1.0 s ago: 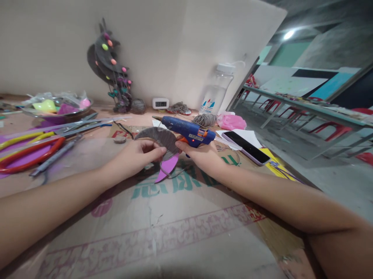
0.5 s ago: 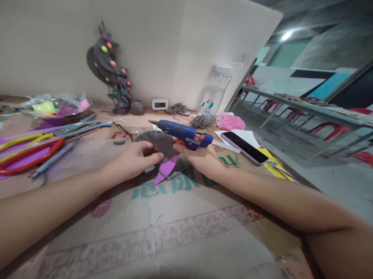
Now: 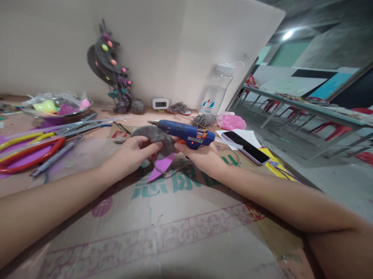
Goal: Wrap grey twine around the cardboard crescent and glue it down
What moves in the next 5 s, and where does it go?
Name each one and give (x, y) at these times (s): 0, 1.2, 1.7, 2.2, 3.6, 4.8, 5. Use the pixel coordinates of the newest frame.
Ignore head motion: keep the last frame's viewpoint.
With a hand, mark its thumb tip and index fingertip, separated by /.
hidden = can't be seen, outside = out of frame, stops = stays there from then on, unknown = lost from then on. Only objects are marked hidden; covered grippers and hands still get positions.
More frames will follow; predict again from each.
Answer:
twine-wrapped purple cardboard crescent: (162, 142) (150, 132) stops
blue hot glue gun: (186, 133) (185, 152) (186, 151) stops
left hand: (164, 143)/(158, 155) (151, 134)/(150, 147) stops
right hand: (176, 141)/(175, 141) (178, 160)/(189, 158) (179, 158)/(191, 158) (179, 158)/(189, 158) (178, 158)/(187, 157) (180, 153)/(190, 155) (180, 155)/(188, 156)

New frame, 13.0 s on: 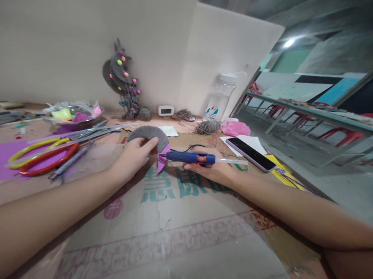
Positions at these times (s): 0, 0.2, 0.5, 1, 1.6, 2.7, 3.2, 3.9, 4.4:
blue hot glue gun: (189, 158) (188, 158) (189, 156) (191, 153) (193, 150) (202, 125) (183, 120) stops
grey twine strand: hidden hidden hidden hidden hidden (181, 148) (181, 148) (171, 160) (167, 167)
right hand: (184, 166)/(188, 163) (182, 166)/(187, 163) (184, 163)/(192, 163) (186, 159)/(192, 160) (187, 155)/(188, 155) (197, 131)/(195, 139) (181, 126)/(185, 127) (169, 176)/(170, 164) (171, 169)/(171, 171)

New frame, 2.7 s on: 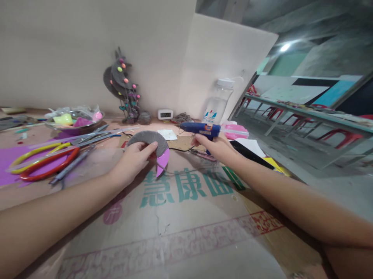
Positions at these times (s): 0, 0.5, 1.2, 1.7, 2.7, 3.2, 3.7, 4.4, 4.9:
twine-wrapped purple cardboard crescent: (159, 143) (160, 143) (160, 142) (160, 143) (163, 145) (166, 147) stops
blue hot glue gun: (200, 129) (182, 124) stops
grey twine strand: (180, 152) (180, 152) (170, 164) (166, 171) (175, 157) (178, 156) (177, 145) (176, 158) (177, 157)
left hand: (160, 142)/(157, 152) (161, 143)/(155, 154) (160, 143)/(155, 152) (161, 144)/(157, 154) (165, 148)/(166, 152) (168, 151)/(170, 153) stops
right hand: (195, 134)/(194, 143) (181, 129)/(184, 131) (168, 179)/(169, 167) (170, 173)/(171, 175) (179, 155)/(180, 159) (180, 153)/(181, 157) (183, 147)/(179, 146) (176, 160)/(175, 157) (176, 157)/(176, 159)

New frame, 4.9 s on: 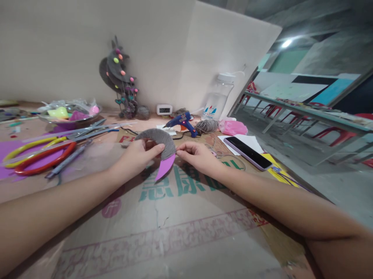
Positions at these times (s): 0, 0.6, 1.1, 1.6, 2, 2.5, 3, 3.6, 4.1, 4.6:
left hand: (167, 145)/(169, 147) (168, 145)/(171, 147) (170, 148)/(173, 149) (170, 146)/(171, 147) (169, 146)/(171, 147) (170, 151)/(167, 159) (170, 153)/(166, 162) (166, 146)/(163, 151) (170, 148)/(163, 158) (171, 149)/(165, 158)

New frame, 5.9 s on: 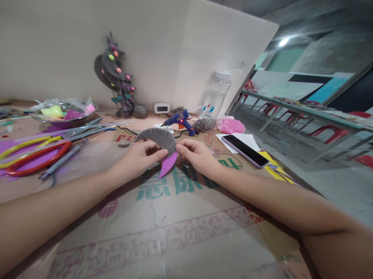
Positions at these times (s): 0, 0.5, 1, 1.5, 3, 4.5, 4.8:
small pink thread snips: (210, 151) (210, 151) (210, 151) (210, 151) (210, 151) (186, 148) (185, 150)
left hand: (169, 151)/(161, 160) (167, 150)/(159, 161) (167, 150)/(156, 161) (167, 149)/(155, 160) (165, 146)/(156, 157) stops
right hand: (176, 146)/(177, 154) (175, 147)/(175, 153) (176, 146)/(179, 156) (174, 149)/(175, 153) (189, 137)/(185, 138) (180, 151)/(179, 144) (180, 152)/(178, 144)

